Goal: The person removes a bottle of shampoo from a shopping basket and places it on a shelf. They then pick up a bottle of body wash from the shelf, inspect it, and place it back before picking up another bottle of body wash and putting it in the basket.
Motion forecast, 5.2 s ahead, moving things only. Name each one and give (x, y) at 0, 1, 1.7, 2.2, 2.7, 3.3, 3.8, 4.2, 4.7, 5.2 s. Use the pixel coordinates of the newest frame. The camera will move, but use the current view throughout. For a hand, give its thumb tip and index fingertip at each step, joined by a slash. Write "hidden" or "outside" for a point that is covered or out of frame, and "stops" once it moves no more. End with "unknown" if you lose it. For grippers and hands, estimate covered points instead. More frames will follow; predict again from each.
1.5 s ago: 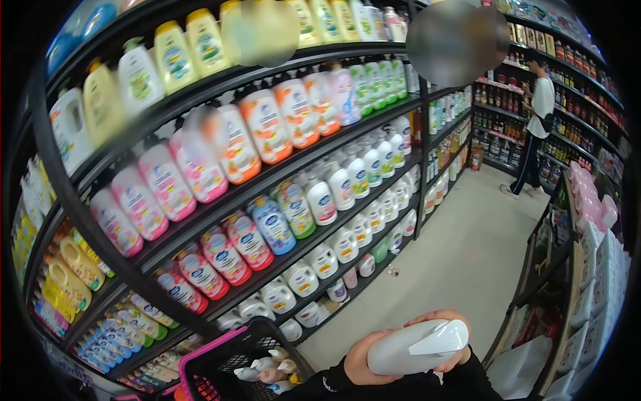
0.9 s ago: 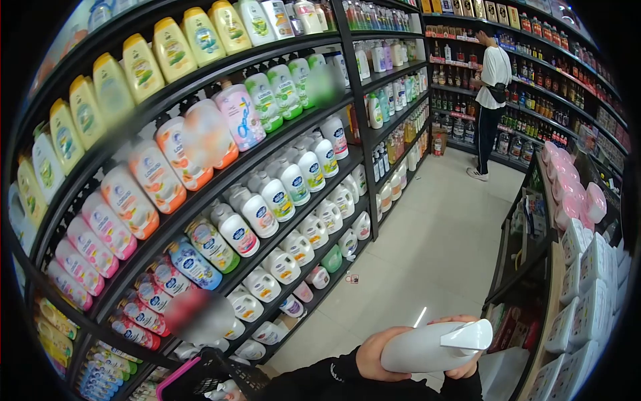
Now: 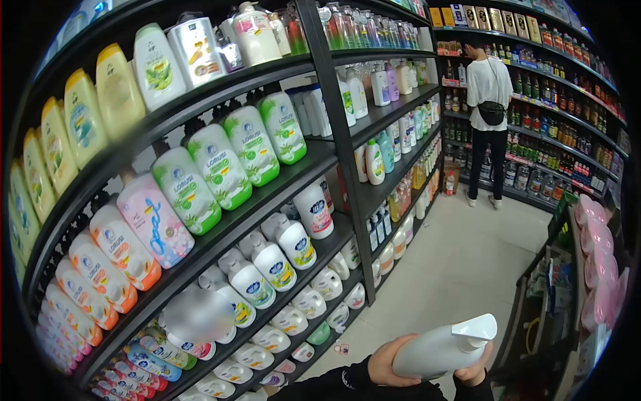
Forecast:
large white pump bottle: (441, 351) (459, 179) (422, 136) (402, 100) (389, 88) (380, 90) (380, 88) (376, 89) (370, 89) (370, 88)
right hand: (453, 375)/(469, 324) (469, 180)/(465, 171) (430, 131)/(424, 124) (411, 92)/(399, 89) (391, 77)/(381, 81) (383, 82)/(371, 82) (390, 95)/(385, 79) (386, 102)/(382, 83) (380, 103)/(376, 85) (379, 102)/(376, 85)

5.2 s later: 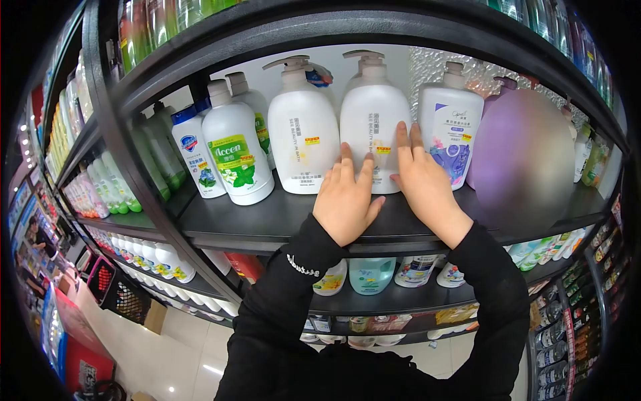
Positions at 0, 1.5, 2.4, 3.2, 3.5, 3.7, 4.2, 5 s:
left hand: (377, 197)/(369, 154) (187, 381)/(187, 379) (128, 339)/(129, 339) (95, 345)/(96, 345) (93, 337)/(94, 338) (89, 325)/(90, 326) (87, 296)/(89, 296) (111, 286)/(114, 288)
right hand: (399, 176)/(404, 126) (183, 367)/(179, 362) (135, 325)/(134, 322) (89, 328)/(90, 327) (86, 321)/(87, 320) (85, 309)/(85, 309) (88, 291)/(88, 289) (107, 292)/(109, 292)

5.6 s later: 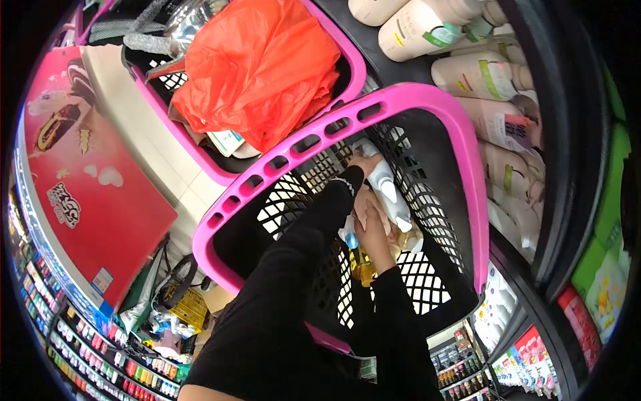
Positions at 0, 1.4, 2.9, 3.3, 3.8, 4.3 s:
large white pump bottle: (374, 163) (353, 180) outside outside hidden hidden
left hand: (380, 157)/(357, 147) (352, 154)/(355, 164) outside/(400, 378) outside outside outside
right hand: (355, 223)/(368, 201) (354, 191)/(375, 173) outside outside unknown

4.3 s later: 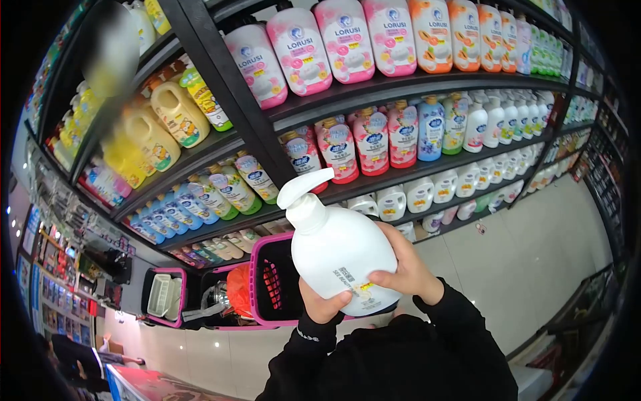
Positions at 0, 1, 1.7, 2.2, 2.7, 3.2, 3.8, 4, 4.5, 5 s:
large white pump bottle: (343, 256) (557, 295) (602, 235) (603, 190) (613, 171) (610, 155) (598, 125) (593, 117) (590, 96) (583, 77)
left hand: (348, 293)/(328, 246) (548, 329)/(558, 274) (599, 249)/(600, 220) (602, 198)/(600, 181) (614, 178)/(611, 163) (609, 160)/(605, 151) (599, 129)/(593, 120) (597, 122)/(590, 112) (596, 102)/(588, 93) (590, 80)/(584, 75)
right hand: (368, 278)/(366, 225) (567, 330)/(577, 281) (604, 255)/(606, 235) (608, 202)/(605, 192) (618, 181)/(614, 173) (616, 160)/(611, 156) (603, 128)/(599, 124) (599, 122)/(594, 116) (597, 99)/(591, 92) (591, 78)/(585, 74)

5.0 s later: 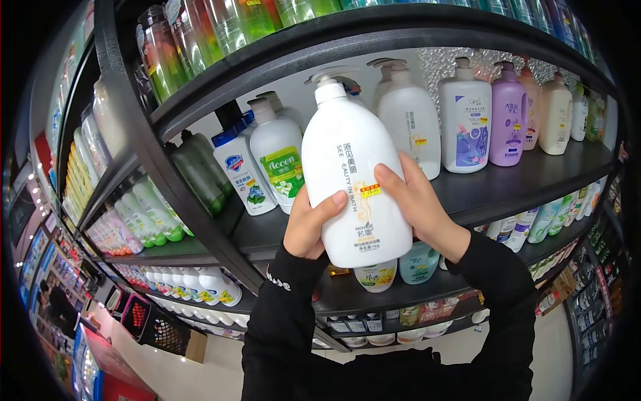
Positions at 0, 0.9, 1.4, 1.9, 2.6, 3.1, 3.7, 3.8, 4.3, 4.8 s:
large white pump bottle: (353, 180) (355, 159) (357, 155) (352, 154) (350, 159) (350, 159) (350, 159) (350, 159) hidden hidden
left hand: (344, 196)/(346, 170) (346, 179)/(349, 158) (345, 203)/(316, 160) (344, 200)/(317, 156) (344, 212)/(312, 169) (370, 343)/(389, 314) (312, 381)/(311, 358) (295, 392)/(293, 372) outside outside
right hand: (380, 167)/(370, 159) (371, 160)/(370, 142) (374, 192)/(383, 144) (372, 189)/(375, 142) (390, 200)/(392, 152) (434, 322)/(411, 310) (360, 380)/(352, 369) (337, 390)/(331, 380) outside (201, 394)/(198, 390)

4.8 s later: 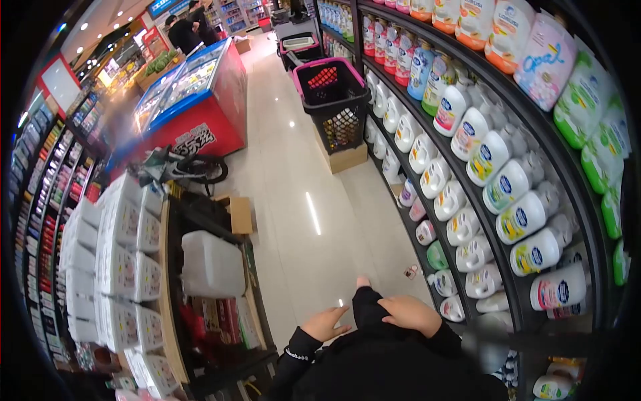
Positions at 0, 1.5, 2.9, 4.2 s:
left hand: (350, 327)/(348, 306) (251, 143)/(254, 138) (305, 82)/(312, 82) (339, 111)/(339, 115)
right hand: (385, 321)/(382, 306) (274, 133)/(277, 127) (300, 80)/(307, 80) (344, 112)/(353, 110)

